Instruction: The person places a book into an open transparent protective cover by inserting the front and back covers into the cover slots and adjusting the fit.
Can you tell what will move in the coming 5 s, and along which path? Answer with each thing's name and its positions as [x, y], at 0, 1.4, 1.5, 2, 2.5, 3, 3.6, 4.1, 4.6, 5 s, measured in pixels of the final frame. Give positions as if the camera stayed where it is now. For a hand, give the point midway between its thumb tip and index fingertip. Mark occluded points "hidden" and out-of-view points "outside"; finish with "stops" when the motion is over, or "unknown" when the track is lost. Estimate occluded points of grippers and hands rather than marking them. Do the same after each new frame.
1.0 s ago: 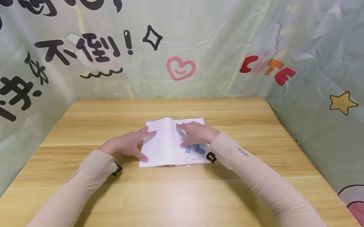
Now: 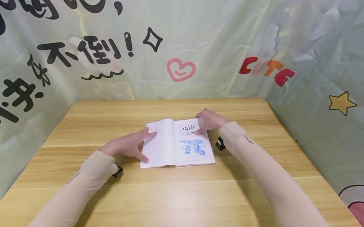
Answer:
yellow paperback book: [176, 143] [178, 143] [179, 143] [184, 142] [183, 141] [181, 142] [176, 142] [171, 142] stops
transparent plastic book cover: [184, 166] [200, 165] [202, 165] [209, 161] [200, 141] stops
right hand: [198, 126] [209, 125] [210, 126] [210, 120] [201, 116] [193, 115] [185, 116] [177, 119] [171, 123] [167, 126]

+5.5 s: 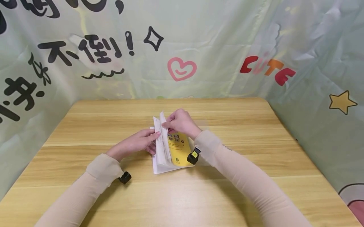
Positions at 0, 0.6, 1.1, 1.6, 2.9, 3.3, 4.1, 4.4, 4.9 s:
left hand: [164, 136] [163, 137] [164, 136] [163, 136] [163, 135] [163, 135] [160, 136] [157, 136] [152, 137]
right hand: [165, 127] [163, 128] [163, 128] [162, 129] [161, 128] [161, 128] [167, 122] [174, 118] [185, 115]

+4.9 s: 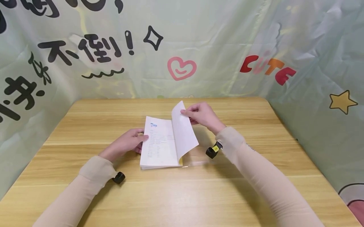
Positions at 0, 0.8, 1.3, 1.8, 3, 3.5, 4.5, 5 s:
yellow paperback book: [168, 140] [166, 140] [165, 142] [164, 143] [163, 143] stops
transparent plastic book cover: [199, 145] [199, 145] [199, 145] [199, 145] [193, 143] stops
left hand: [152, 136] [146, 129] [175, 127] [178, 127] [178, 131] [178, 133] [179, 137] [180, 137]
right hand: [185, 115] [185, 119] [181, 122] [181, 125] [190, 147] stops

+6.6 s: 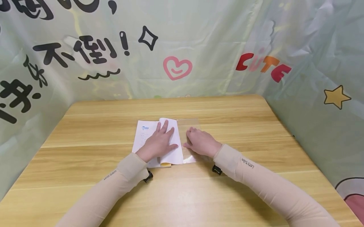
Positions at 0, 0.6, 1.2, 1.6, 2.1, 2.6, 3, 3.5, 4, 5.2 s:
left hand: [178, 137] [179, 138] [179, 138] [180, 139] [181, 137] [182, 137] [182, 136] [170, 135] stops

